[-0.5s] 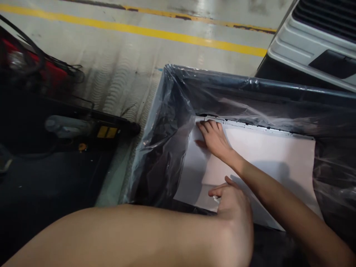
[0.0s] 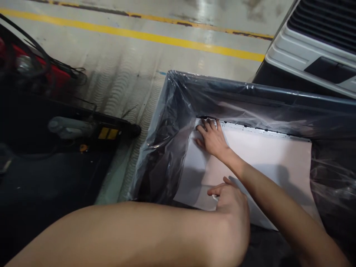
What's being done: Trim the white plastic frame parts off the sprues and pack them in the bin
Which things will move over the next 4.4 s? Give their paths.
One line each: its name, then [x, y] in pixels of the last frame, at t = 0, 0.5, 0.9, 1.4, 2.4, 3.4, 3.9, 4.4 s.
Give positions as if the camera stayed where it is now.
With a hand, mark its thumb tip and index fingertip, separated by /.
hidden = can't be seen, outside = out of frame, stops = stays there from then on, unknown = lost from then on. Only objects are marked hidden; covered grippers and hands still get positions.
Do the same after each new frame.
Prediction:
white liner sheet: [249, 175] [250, 175] [249, 175] [250, 172] [250, 174] [240, 170] [236, 172] [236, 172]
left hand: [229, 224]/[237, 197] [223, 240]/[236, 205] [227, 223]/[237, 202] [229, 227]/[235, 201] [225, 219]/[235, 200] [224, 229]/[234, 209] [224, 225]/[230, 215] unknown
right hand: [196, 139]/[197, 129] [200, 142]/[199, 125] [196, 143]/[199, 127] [193, 156]/[191, 133] [191, 141]/[196, 123] unknown

